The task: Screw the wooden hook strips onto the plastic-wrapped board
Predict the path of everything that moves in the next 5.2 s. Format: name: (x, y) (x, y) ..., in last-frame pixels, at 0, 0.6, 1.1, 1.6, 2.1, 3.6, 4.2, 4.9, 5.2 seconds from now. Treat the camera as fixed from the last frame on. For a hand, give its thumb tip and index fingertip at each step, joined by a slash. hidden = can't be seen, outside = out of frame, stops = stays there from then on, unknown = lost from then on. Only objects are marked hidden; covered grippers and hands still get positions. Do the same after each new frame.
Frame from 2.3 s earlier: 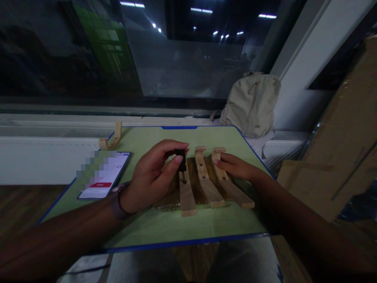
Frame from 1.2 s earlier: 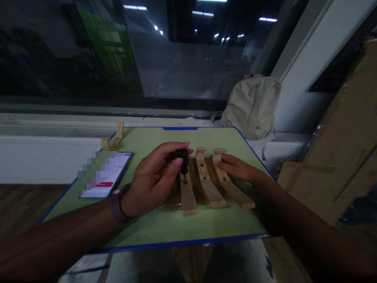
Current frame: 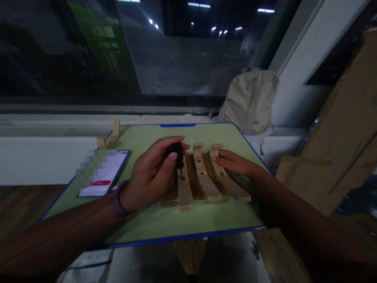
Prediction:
left hand: (178, 158)/(185, 139) (178, 159)/(187, 140) (176, 159)/(184, 145) (170, 152)/(179, 142) (177, 158)/(186, 142) (184, 163)/(181, 148) (182, 159)/(182, 146) (175, 152)/(178, 140) (182, 155)/(176, 144)
right hand: (210, 159)/(204, 160) (210, 159)/(203, 158) (209, 159)/(202, 159) (210, 159)/(205, 160) (209, 159)/(203, 159) (210, 158)/(210, 164) (210, 157)/(209, 163) (210, 158)/(208, 162) (210, 159)/(204, 158)

